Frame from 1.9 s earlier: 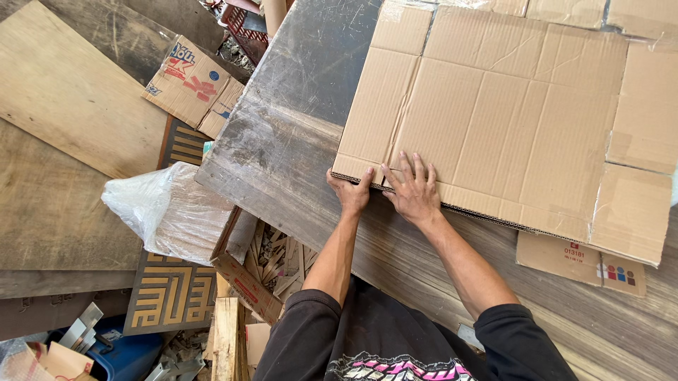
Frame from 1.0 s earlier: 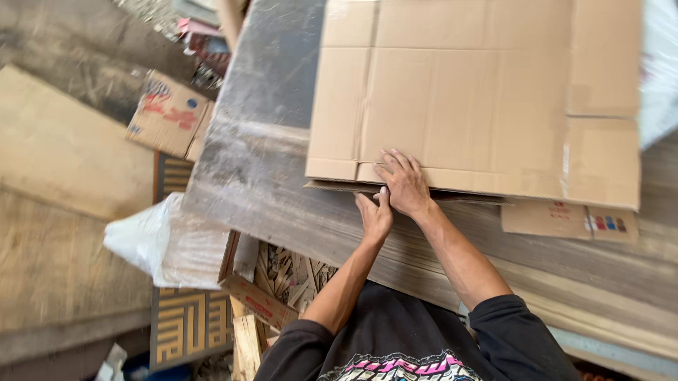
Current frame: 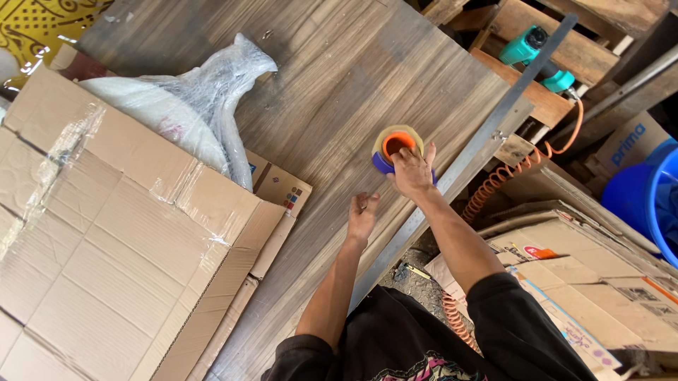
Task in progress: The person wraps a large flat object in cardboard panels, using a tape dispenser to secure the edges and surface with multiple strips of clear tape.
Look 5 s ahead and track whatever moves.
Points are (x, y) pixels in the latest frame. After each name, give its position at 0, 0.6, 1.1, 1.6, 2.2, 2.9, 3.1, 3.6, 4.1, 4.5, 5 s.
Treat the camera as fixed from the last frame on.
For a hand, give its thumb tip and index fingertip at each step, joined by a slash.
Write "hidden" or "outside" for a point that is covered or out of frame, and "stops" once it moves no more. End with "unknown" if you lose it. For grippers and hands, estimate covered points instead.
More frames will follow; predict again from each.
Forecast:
large folded cardboard wrap: (111, 249) (111, 249) (111, 249) (111, 249) (111, 249) (111, 249) (113, 269) (98, 287) (95, 293) (91, 295) (86, 293)
blue and orange tape dispenser: (399, 151) (269, 200) outside outside outside outside outside outside outside outside outside
left hand: (375, 194)/(367, 195) (282, 233)/(285, 226) (183, 379)/(183, 373) outside outside outside outside outside outside outside outside
right hand: (389, 177)/(394, 158) (269, 175)/(282, 175) (118, 343)/(132, 326) outside outside outside outside outside outside outside outside

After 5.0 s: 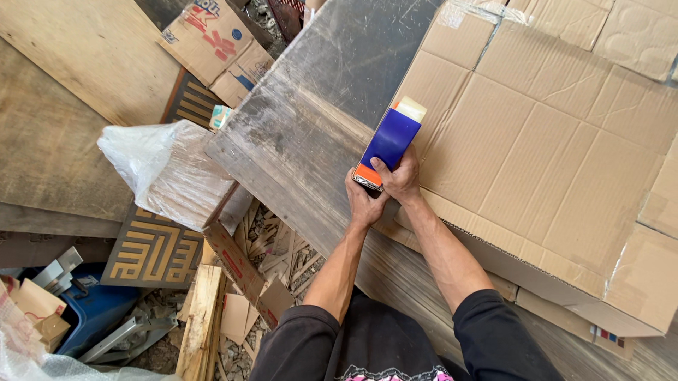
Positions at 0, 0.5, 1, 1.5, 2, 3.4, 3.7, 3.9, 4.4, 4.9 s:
large folded cardboard wrap: (551, 146) (553, 153) (551, 150) (555, 153) (557, 150) (570, 180) (572, 185) (573, 183) (574, 184) (566, 191)
blue and orange tape dispenser: (391, 141) (401, 158) (408, 128) (411, 128) (424, 92) (424, 142) (446, 107) (447, 109) (442, 140) (442, 157)
left hand: (394, 188)/(353, 166) (405, 208)/(361, 186) (403, 211)/(358, 184) (400, 179)/(379, 154) (390, 173)/(375, 155) (427, 210)/(395, 182) (429, 232)/(399, 205) (427, 226)/(400, 198) (446, 197)/(412, 166) (423, 130)/(403, 120)
right hand: (374, 158)/(392, 143) (374, 159)/(395, 152) (383, 127)/(406, 124) (389, 128)/(409, 126) (402, 91)/(422, 86) (398, 150)/(423, 141) (421, 110)/(444, 98) (422, 112)/(444, 100) (419, 149)/(439, 135) (418, 163)/(442, 147)

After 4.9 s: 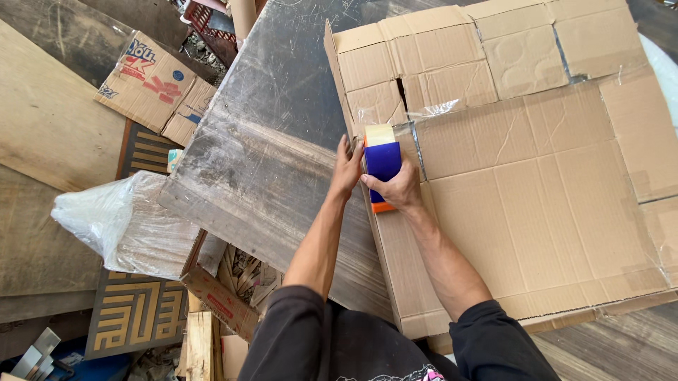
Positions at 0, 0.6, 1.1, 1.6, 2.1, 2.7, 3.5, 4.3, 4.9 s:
large folded cardboard wrap: (509, 169) (507, 160) (504, 156) (504, 155) (505, 153) (493, 132) (489, 131) (488, 142) (517, 166)
blue and orange tape dispenser: (382, 165) (385, 144) (374, 67) (370, 79) (371, 79) (363, 29) (358, 22) (339, 33) (431, 80)
left hand: (363, 141)/(345, 134) (363, 133)/(346, 119) (365, 137)/(348, 120) (363, 137)/(351, 126) (393, 132)/(346, 102) (384, 135)/(344, 106) (372, 93)/(341, 81) (356, 106)/(351, 96) (371, 98)/(341, 90)
right hand: (361, 176)/(381, 155) (361, 164)/(380, 143) (349, 71)/(371, 58) (350, 97)/(371, 76) (351, 99)/(371, 78) (344, 43)/(365, 31) (343, 48)/(359, 28) (327, 73)/(344, 67) (409, 96)/(430, 84)

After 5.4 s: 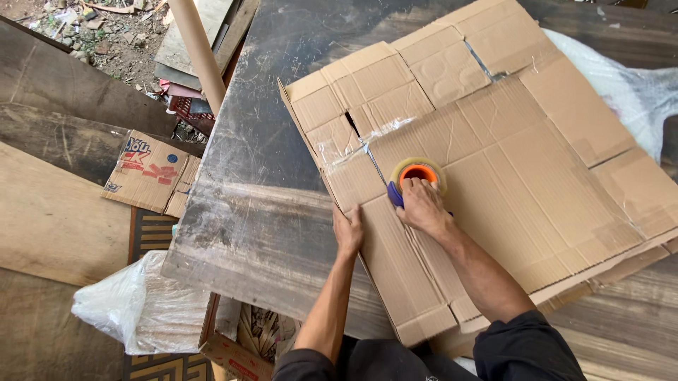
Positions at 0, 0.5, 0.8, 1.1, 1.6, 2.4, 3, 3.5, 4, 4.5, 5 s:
large folded cardboard wrap: (482, 164) (488, 175) (496, 174) (495, 167) (477, 150) (462, 149) (464, 148) (462, 145) (464, 146) (462, 147) (457, 145)
blue and orange tape dispenser: (414, 183) (463, 235) (433, 198) stops
left hand: (356, 205)/(334, 201) (411, 280)/(361, 266) (420, 294)/(374, 282) (400, 273)/(358, 257) (418, 285)/(403, 244) (411, 289)/(409, 243) (417, 259)/(403, 236) (429, 257)/(398, 229) (442, 262)/(407, 231) (439, 259)/(408, 229) (432, 258)/(398, 231)
right hand: (397, 210)/(406, 190) (442, 261)/(449, 227) (468, 317)/(469, 262) (449, 300)/(449, 251) (437, 272)/(439, 212) (442, 271)/(438, 229) (453, 252)/(438, 239) (448, 253)/(439, 234) (461, 252)/(469, 232) (468, 250)/(474, 232) (467, 252)/(472, 232)

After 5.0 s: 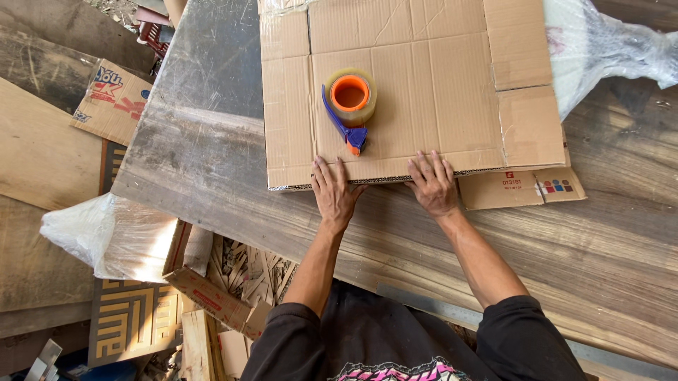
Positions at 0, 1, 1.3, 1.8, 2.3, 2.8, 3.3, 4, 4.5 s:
blue and orange tape dispenser: (349, 105) (348, 100) (329, 132) (315, 134) (308, 136) (292, 157) (285, 137) (248, 146) (236, 146)
left hand: (368, 187)/(337, 157) (355, 190)/(341, 166) (353, 189)/(341, 179) (346, 187)/(335, 183) (343, 187)/(342, 189) (316, 201)/(311, 181) (307, 228)/(311, 222) (306, 210)/(312, 208) (305, 200)/(309, 200)
right hand: (402, 183)/(407, 161) (327, 137)/(341, 96) (318, 137)/(335, 121) (345, 121)/(331, 120) (332, 125)/(322, 129) (296, 138)/(302, 142) (280, 116)/(286, 113) (260, 153)/(272, 136) (250, 154)/(263, 138)

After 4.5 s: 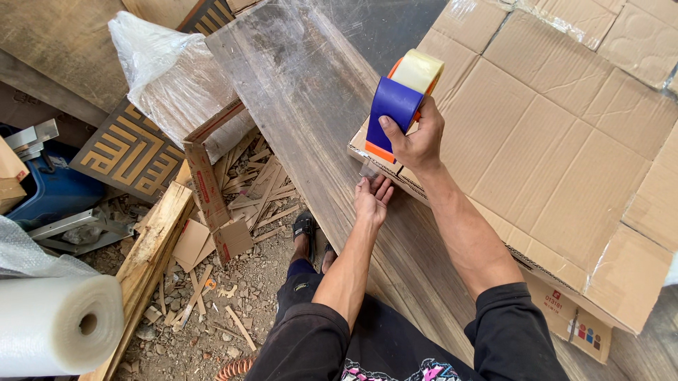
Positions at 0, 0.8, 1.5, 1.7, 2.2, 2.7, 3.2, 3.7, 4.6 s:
large folded cardboard wrap: (540, 143) (539, 139) (550, 137) (546, 154) (544, 159) (545, 158) (547, 153) (552, 146) (567, 157)
blue and orange tape dispenser: (402, 104) (414, 83) (424, 79) (417, 105) (415, 122) (414, 120) (416, 115) (439, 83) (433, 145)
left hand: (363, 178)/(368, 180) (365, 154)/(365, 156) (368, 121)/(346, 131) (366, 158)/(352, 159) (417, 199)/(344, 174) (418, 202)/(370, 142) (420, 201)/(370, 141) (419, 200)/(380, 137) (416, 207)/(379, 170)
right hand: (385, 115)/(405, 108) (398, 88)/(420, 86) (412, 81)/(429, 81) (413, 94)/(424, 96) (398, 126)/(419, 118) (402, 125)/(417, 115) (397, 107)/(415, 109) (420, 74)/(441, 76) (412, 151)/(438, 144)

